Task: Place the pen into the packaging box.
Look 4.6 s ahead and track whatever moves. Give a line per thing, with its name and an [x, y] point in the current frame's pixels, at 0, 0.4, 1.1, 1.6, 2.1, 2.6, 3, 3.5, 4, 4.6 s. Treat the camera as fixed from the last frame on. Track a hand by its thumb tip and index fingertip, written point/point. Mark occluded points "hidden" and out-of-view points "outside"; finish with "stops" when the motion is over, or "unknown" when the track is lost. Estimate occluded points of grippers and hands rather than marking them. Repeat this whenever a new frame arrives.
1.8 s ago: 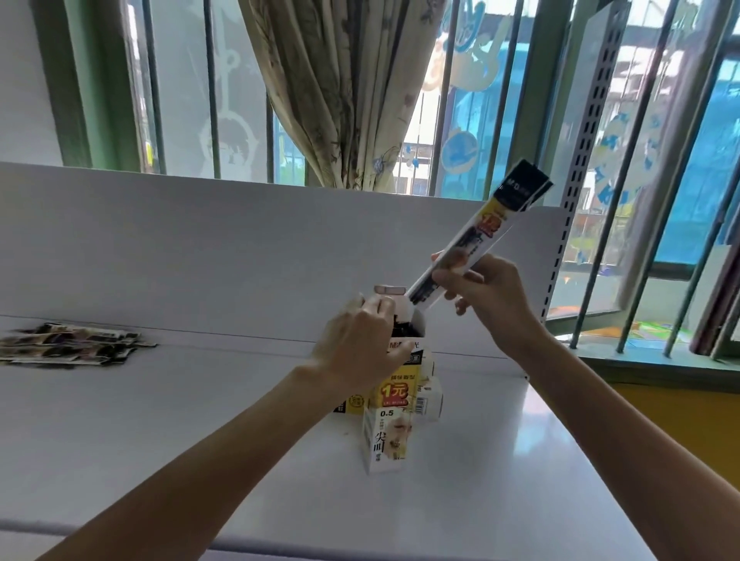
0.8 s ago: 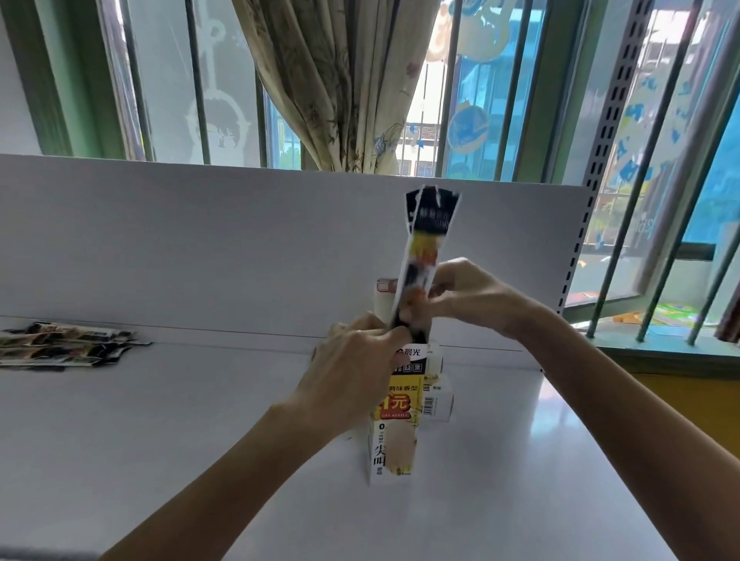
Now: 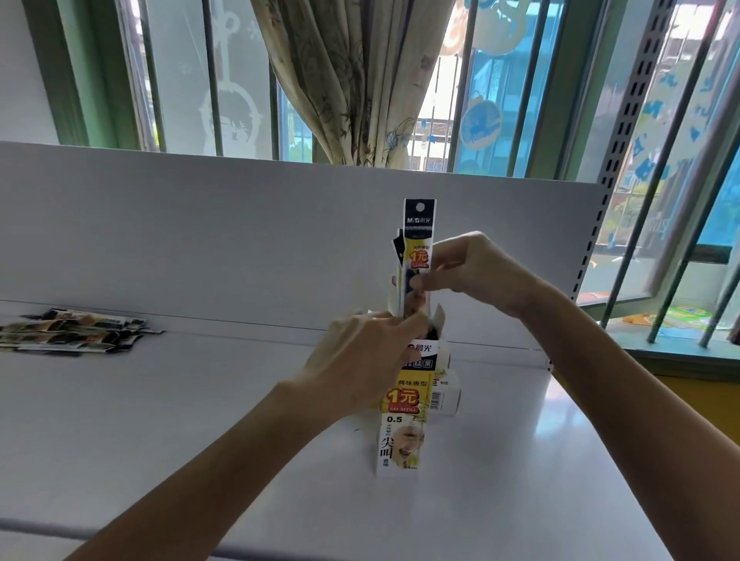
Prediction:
yellow and white pen refill box: [405, 405] [405, 404] [405, 404] [395, 400] [381, 429] [387, 425] [363, 419] stops
bunch of packaged pen refills: [416, 268] [418, 295] [415, 321] [400, 323] hidden hidden hidden hidden hidden hidden
left hand: [428, 336]/[426, 319] [422, 345]/[426, 331] [417, 350]/[416, 341] [391, 349]/[386, 331] [328, 401]/[317, 409] [345, 409]/[349, 406] [152, 392]/[160, 377] outside outside outside/[14, 334]
right hand: [411, 287]/[411, 285] [410, 291]/[409, 286] [419, 315]/[402, 331] [414, 309]/[382, 302] [410, 452]/[410, 397] [424, 440]/[428, 397] [272, 363]/[286, 319] outside [56, 344]/[67, 325] [3, 358]/[24, 346]

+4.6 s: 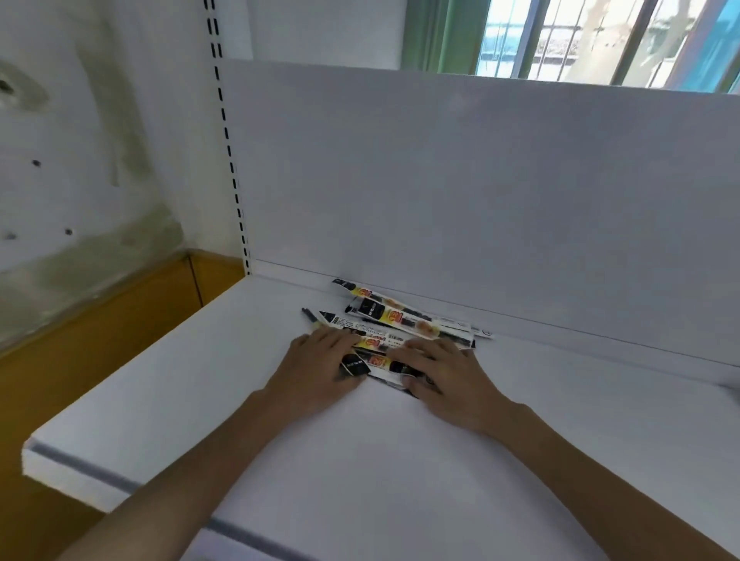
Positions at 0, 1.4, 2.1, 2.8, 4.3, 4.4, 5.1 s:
bunch of packaged pen refills: hidden [288, 343] [294, 349] [472, 401] outside outside hidden
left hand: [366, 367]/[364, 326] [301, 320]/[308, 323] [314, 346]/[320, 341] [489, 388]/[492, 387] outside outside outside
right hand: [403, 372]/[387, 347] [325, 354]/[318, 347] [350, 375]/[365, 362] [509, 448]/[491, 428] outside outside unknown

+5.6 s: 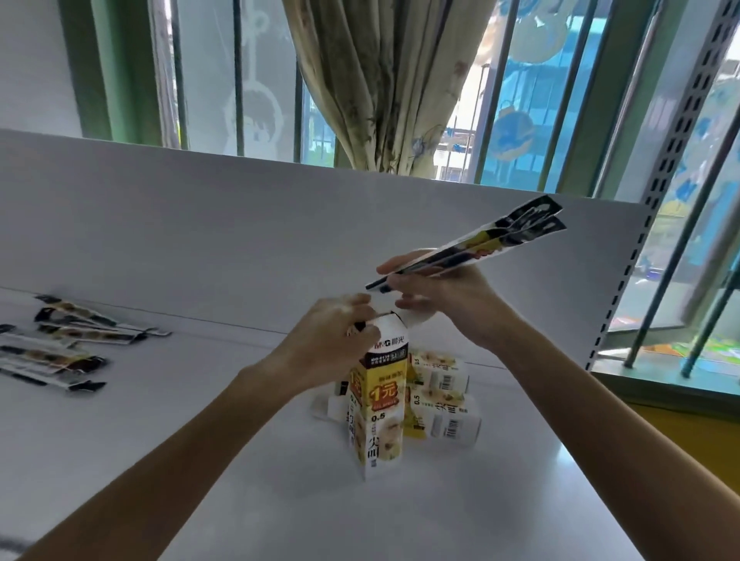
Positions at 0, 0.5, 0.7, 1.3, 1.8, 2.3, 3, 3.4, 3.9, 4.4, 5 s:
yellow and white pen refill box: [378, 399] [382, 405] [384, 406] [396, 416] [398, 428] [396, 411] [389, 403] [386, 411] [389, 401] stops
bunch of packaged pen refills: [472, 245] [455, 239] [441, 233] [463, 240] [475, 258] [427, 265] [439, 265] [427, 267] [418, 283] [395, 291] [395, 321]
left hand: [376, 321]/[387, 311] [402, 330]/[403, 308] [400, 331]/[407, 304] [385, 409]/[407, 361] [370, 400]/[398, 369] [392, 385]/[404, 366] [401, 342]/[425, 319] [394, 351]/[419, 325] [388, 358]/[410, 331] stops
right hand: [388, 281]/[380, 271] [397, 276]/[401, 280] [389, 280]/[391, 274] [408, 285]/[400, 289] [411, 309]/[409, 307] [395, 318]/[399, 323] [405, 312]/[399, 304] [393, 311]/[394, 308] [398, 324]/[403, 331] [396, 295]/[392, 288] [399, 313]/[374, 319]

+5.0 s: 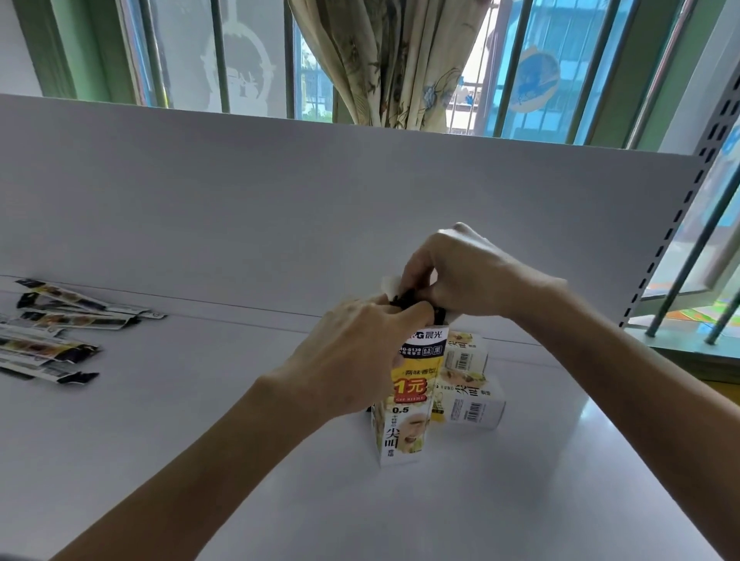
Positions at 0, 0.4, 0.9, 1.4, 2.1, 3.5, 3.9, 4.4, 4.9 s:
yellow and white pen refill box: [407, 393] [408, 394] [413, 382] [417, 441] [374, 428] stops
left hand: [409, 343]/[435, 309] [401, 346]/[416, 300] [427, 321]/[387, 296] [355, 391]/[313, 361] outside outside outside outside outside
right hand: [418, 291]/[389, 299] [427, 304]/[410, 333] [432, 337]/[437, 305] [420, 433]/[410, 434] [100, 381]/[87, 363] outside [10, 371]/[4, 358] outside outside

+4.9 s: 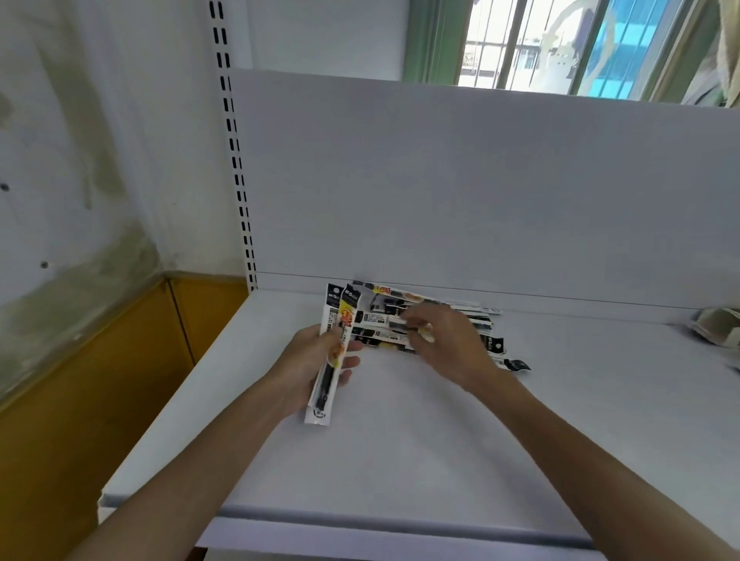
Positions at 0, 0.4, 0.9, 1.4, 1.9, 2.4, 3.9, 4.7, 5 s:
yellow and white pen refill box: [719, 326] [719, 326] [719, 326] [719, 326] [719, 326] [722, 331] outside outside outside
bunch of packaged pen refills: [331, 354] [313, 356] [455, 332] outside outside outside outside hidden hidden
left hand: [343, 334]/[354, 332] [316, 347]/[327, 329] [467, 313]/[470, 317] outside outside outside outside outside outside
right hand: [410, 331]/[399, 316] [407, 353]/[404, 342] [470, 334]/[457, 336] outside outside outside outside outside outside

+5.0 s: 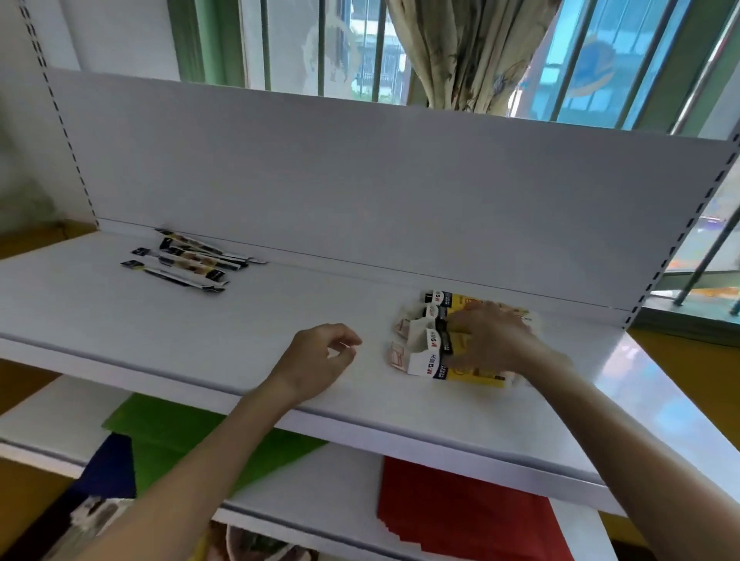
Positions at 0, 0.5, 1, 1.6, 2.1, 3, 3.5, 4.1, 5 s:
yellow and white pen refill box: [460, 355] [438, 355] [438, 355] [438, 355] [438, 355] [438, 355] [438, 355] [438, 355] [463, 356]
bunch of packaged pen refills: hidden hidden hidden [79, 247] [90, 253] [63, 264] [131, 265] [333, 315] [342, 290]
left hand: [351, 346]/[361, 339] [66, 306]/[78, 288] [100, 290]/[112, 280] [78, 233]/[88, 247] [93, 237]/[107, 243] [77, 229]/[91, 259] [143, 250]/[158, 259] [342, 326]/[343, 332] [360, 297]/[356, 292]
right hand: [441, 354]/[439, 314] [179, 283]/[191, 270] [208, 267]/[207, 278] [136, 267]/[142, 251] [81, 258]/[90, 253] [91, 237]/[89, 237] [162, 255]/[156, 233] [477, 419]/[480, 385] [482, 370]/[499, 340]

